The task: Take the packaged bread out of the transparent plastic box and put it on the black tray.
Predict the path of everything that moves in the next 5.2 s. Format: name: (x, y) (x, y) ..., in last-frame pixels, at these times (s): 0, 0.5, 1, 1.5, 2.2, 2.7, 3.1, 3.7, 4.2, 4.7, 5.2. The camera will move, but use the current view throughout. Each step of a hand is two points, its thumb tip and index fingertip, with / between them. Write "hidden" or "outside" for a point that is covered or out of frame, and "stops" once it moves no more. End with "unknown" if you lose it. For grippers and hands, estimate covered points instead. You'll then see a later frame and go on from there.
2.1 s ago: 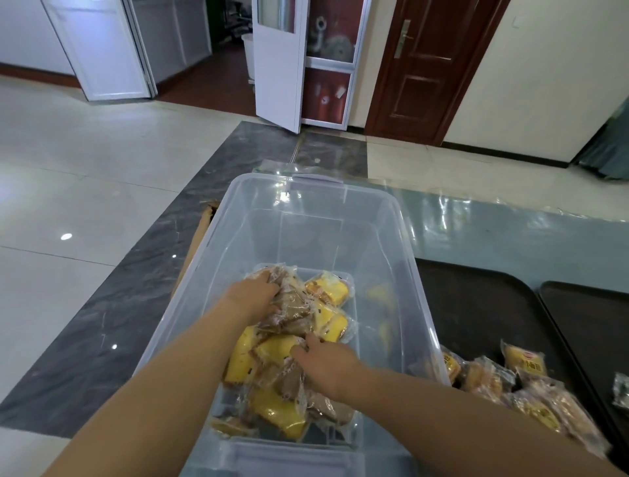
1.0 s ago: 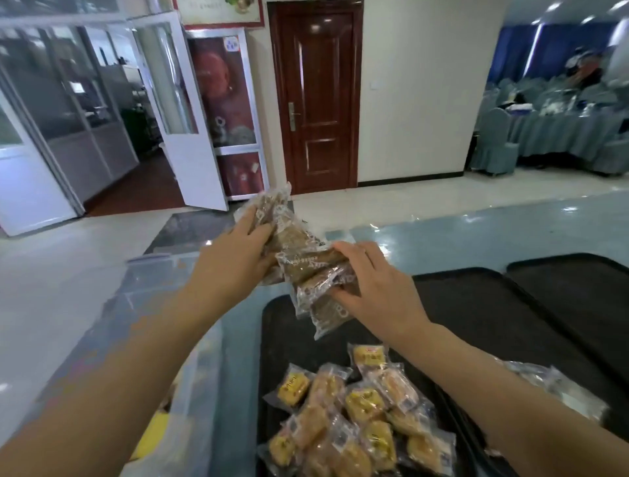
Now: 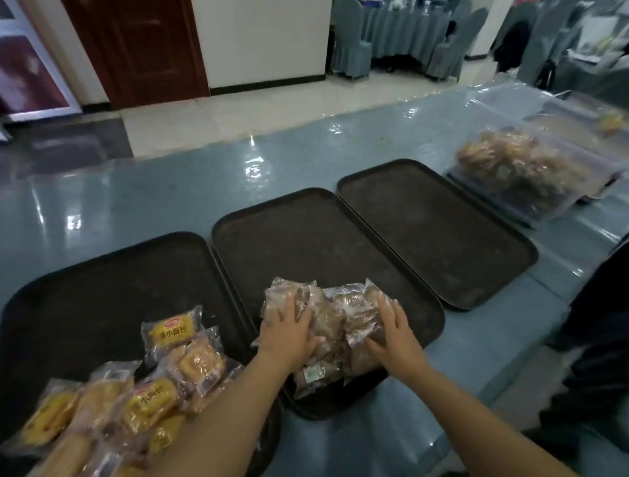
bunch of wrapped brown bread slices: (322, 332) (320, 329) (310, 312) stops
left hand: (321, 333)/(308, 300) (335, 326)/(300, 285) (345, 312)/(308, 282) (281, 305)/(251, 260) unknown
right hand: (359, 338)/(380, 289) (352, 316)/(365, 284) (360, 309)/(361, 275) (303, 304)/(288, 252) unknown

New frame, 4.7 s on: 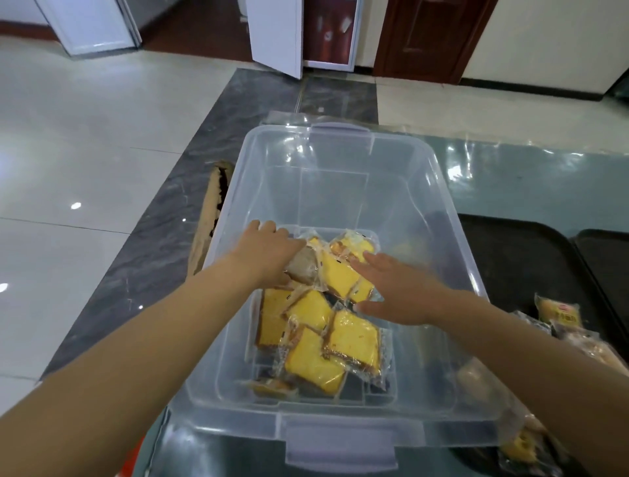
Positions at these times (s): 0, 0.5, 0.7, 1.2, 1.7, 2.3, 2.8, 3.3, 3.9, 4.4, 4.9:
wrapped brown bread slice: (298, 265) (284, 251) hidden hidden hidden (287, 253) (296, 244) (302, 216) (534, 116) outside outside
pair of wrapped yellow bread slices: (336, 351) (320, 356) (322, 353) (341, 334) (338, 335) (341, 331) (337, 329) (347, 285) outside outside outside
left hand: (297, 277)/(307, 234) (273, 254)/(286, 228) (271, 257)/(279, 233) (272, 257)/(274, 234) (277, 259)/(275, 239) (291, 259)/(285, 238) (300, 253)/(296, 235) (308, 233)/(304, 213) (460, 163)/(456, 114) outside outside
right hand: (352, 302)/(348, 253) (318, 385)/(281, 331) (318, 388)/(275, 339) (329, 345)/(311, 293) (323, 354)/(307, 290) (334, 341)/(315, 288) (325, 339)/(311, 295) (340, 286)/(335, 250) (554, 200)/(616, 108) outside outside

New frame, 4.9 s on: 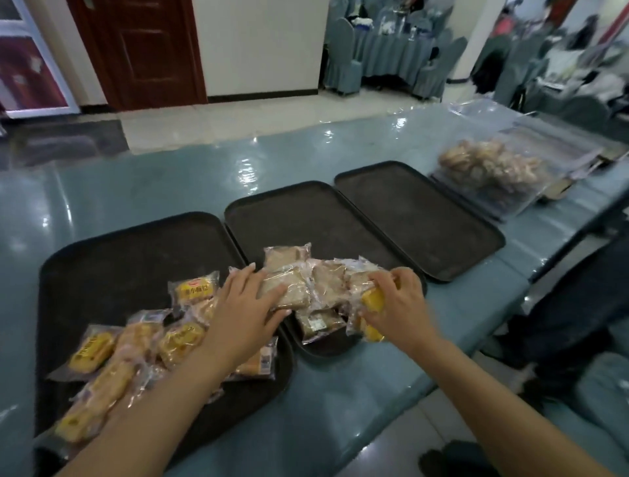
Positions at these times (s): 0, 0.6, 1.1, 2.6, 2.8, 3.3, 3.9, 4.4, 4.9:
wrapped brown bread slice: (283, 289) (333, 254) (335, 254) (328, 256) stops
pair of wrapped yellow bread slices: (371, 310) (418, 243) (422, 238) (426, 243) stops
left hand: (283, 313)/(280, 291) (350, 257)/(338, 249) (370, 259)/(339, 244) (109, 337)/(92, 283) outside outside outside outside outside
right hand: (356, 311)/(370, 280) (407, 247)/(410, 224) (405, 244)/(412, 218) (188, 300)/(164, 234) (87, 325)/(48, 249) outside outside outside outside

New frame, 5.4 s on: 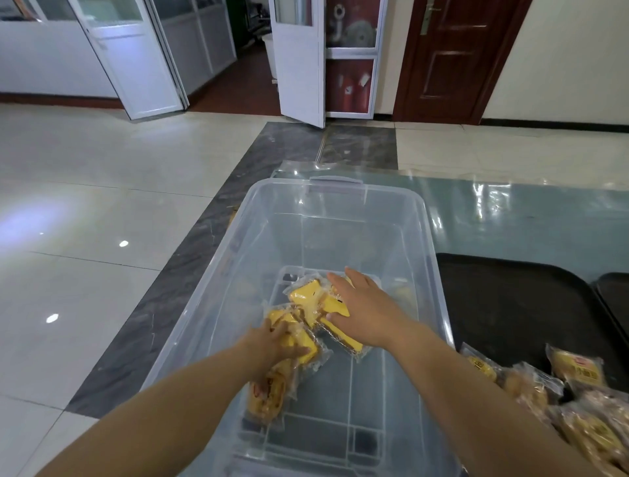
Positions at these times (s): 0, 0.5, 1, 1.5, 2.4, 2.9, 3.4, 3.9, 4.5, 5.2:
small wrapped bun with yellow label: (266, 395) (303, 332) (561, 278) outside outside stops
wrapped yellow bread slice: (281, 356) (288, 351) (529, 263) outside outside outside outside outside outside hidden
left hand: (267, 386)/(310, 342) (297, 335)/(306, 296) (534, 283)/(511, 205) outside outside outside outside outside outside outside
right hand: (326, 311)/(327, 267) (330, 312)/(331, 262) (529, 333)/(576, 225) outside outside outside outside outside outside outside

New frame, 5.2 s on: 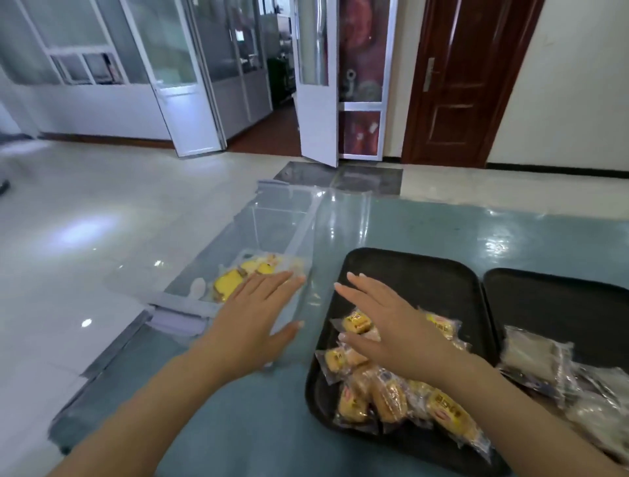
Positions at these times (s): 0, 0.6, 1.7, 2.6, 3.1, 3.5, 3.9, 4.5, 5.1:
bunch of wrapped yellow bread slices: (229, 284) (229, 284) (229, 284) (229, 284) (226, 295) (226, 287) (229, 273) (240, 283) (233, 271)
stack of wrapped yellow bread slices: (267, 267) (267, 267) (267, 267) (267, 267) (272, 272) (273, 271) (268, 260) (277, 264) (270, 248)
left hand: (300, 323)/(300, 282) (217, 278)/(217, 248) (237, 299)/(253, 250) (223, 314)/(252, 274) (228, 312)/(252, 276) (244, 292)/(254, 279) (237, 285)/(254, 264) (239, 303)/(264, 269) (236, 286)/(258, 255)
right hand: (338, 331)/(334, 277) (260, 260)/(257, 224) (245, 260)/(259, 229) (250, 281)/(259, 241) (255, 294)/(266, 262) (267, 284)/(267, 263) (250, 259)/(266, 254) (267, 274)/(272, 254) (266, 255)/(268, 236)

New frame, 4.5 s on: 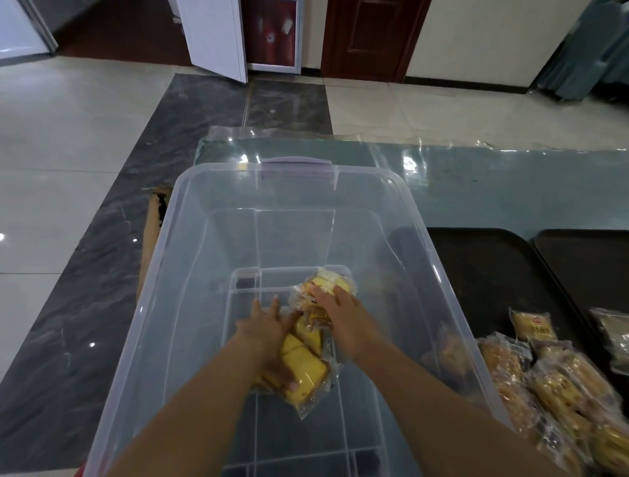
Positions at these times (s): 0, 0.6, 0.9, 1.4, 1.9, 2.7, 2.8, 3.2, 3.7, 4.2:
bunch of wrapped yellow bread slices: (297, 362) (292, 359) (279, 356) hidden outside outside outside outside outside outside
stack of wrapped yellow bread slices: (324, 297) (318, 284) (335, 262) outside outside outside outside outside outside outside
left hand: (293, 387)/(299, 305) (290, 369)/(296, 295) (294, 350)/(286, 258) (572, 458)/(555, 246) outside outside outside outside outside outside
right hand: (321, 322)/(315, 285) (323, 300)/(313, 262) (343, 280)/(324, 227) (614, 345)/outside outside outside outside outside outside outside

